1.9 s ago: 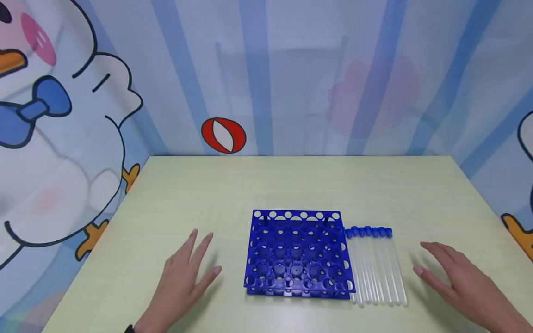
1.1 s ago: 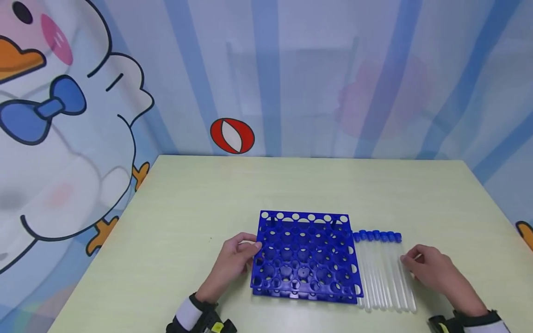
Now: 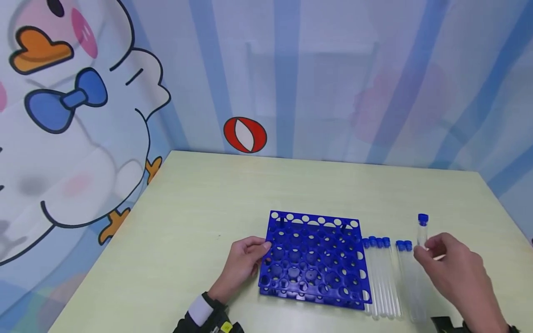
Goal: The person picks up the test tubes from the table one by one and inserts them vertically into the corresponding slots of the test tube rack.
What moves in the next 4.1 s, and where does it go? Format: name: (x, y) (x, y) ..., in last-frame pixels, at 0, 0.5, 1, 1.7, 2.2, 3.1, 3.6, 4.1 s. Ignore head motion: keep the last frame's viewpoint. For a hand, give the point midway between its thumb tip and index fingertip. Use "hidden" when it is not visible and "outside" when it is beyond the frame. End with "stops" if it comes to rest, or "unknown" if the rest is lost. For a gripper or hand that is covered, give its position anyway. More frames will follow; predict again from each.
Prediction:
clear test tube with blue cap: (421, 247) (378, 217) (306, 200) (278, 199) (276, 205) stops
right hand: (408, 241) (368, 211) (302, 198) (274, 195) (272, 199) (277, 203) (337, 210) (400, 244)

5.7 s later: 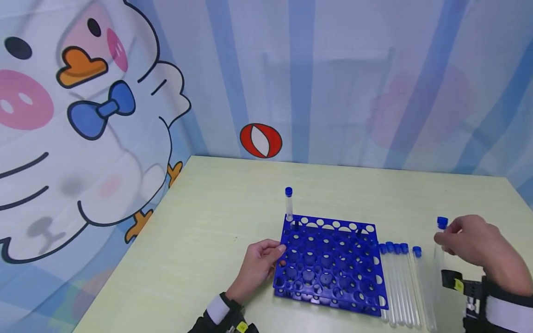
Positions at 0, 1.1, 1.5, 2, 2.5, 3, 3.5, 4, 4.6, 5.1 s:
clear test tube with blue cap: (439, 259) (348, 204) (318, 196) (304, 200) (304, 208) stops
right hand: (428, 234) (344, 193) (315, 186) (301, 191) (299, 198) (300, 200) (310, 207) (371, 220) (412, 251) (411, 254)

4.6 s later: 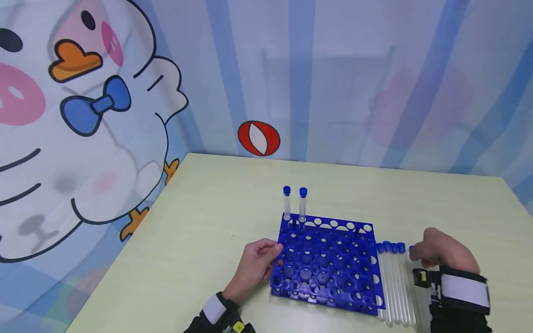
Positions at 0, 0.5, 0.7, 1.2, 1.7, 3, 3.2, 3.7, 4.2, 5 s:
clear test tube with blue cap: (420, 290) (419, 287) (420, 273) (424, 257) (418, 233) (340, 202) (331, 199) (321, 196) (318, 205) (318, 208)
right hand: (409, 251) (407, 255) (408, 249) (411, 229) (411, 216) (339, 188) (330, 186) (319, 184) (314, 193) (314, 198)

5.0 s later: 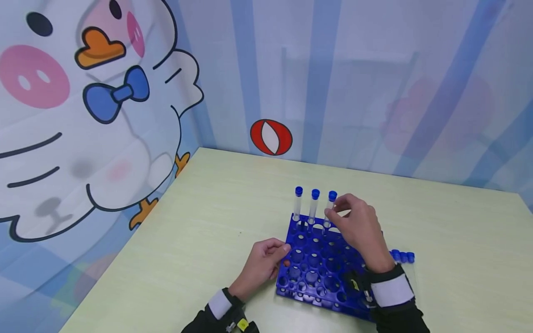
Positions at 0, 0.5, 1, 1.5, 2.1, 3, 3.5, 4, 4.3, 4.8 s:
clear test tube with blue cap: (413, 274) (413, 274) (413, 274) (413, 274) (420, 295) (424, 276) (425, 242) (406, 212) (387, 210) (356, 208)
right hand: (325, 205) (359, 209) (396, 240) (408, 259) (405, 264) (406, 247) (411, 222) (401, 200) (385, 193) (356, 193)

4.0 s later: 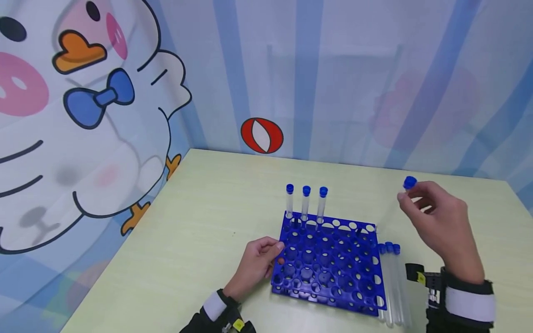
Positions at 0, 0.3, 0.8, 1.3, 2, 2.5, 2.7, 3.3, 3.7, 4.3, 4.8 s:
clear test tube with blue cap: (393, 205) (375, 204) (346, 203) (341, 206) (339, 212) stops
clear test tube with blue cap: (402, 288) (402, 288) (402, 288) (402, 288) (402, 288) (402, 288) (402, 288) (402, 288) (404, 290) (406, 285) (414, 262)
right hand: (391, 193) (375, 187) (347, 188) (338, 194) (335, 200) (358, 206) (374, 222) (392, 252) (396, 253) (395, 252) (402, 233)

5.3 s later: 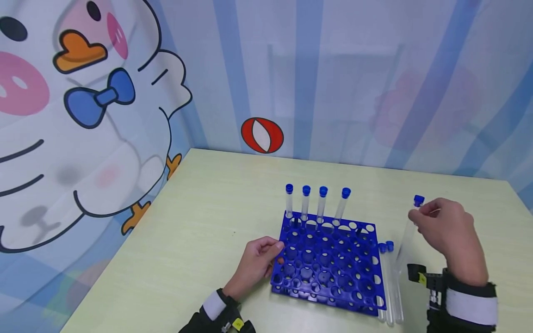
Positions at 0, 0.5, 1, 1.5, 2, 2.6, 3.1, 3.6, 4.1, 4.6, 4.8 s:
clear test tube with blue cap: (408, 232) (395, 203) (367, 205) (361, 207) (357, 213) stops
clear test tube with blue cap: (395, 284) (395, 284) (395, 284) (395, 284) (395, 284) (395, 284) (395, 284) (398, 284) (399, 276) (399, 263) (400, 256)
right hand: (402, 211) (396, 189) (367, 189) (359, 192) (354, 199) (354, 201) (387, 239) (387, 255) (384, 249) (385, 237) (388, 230)

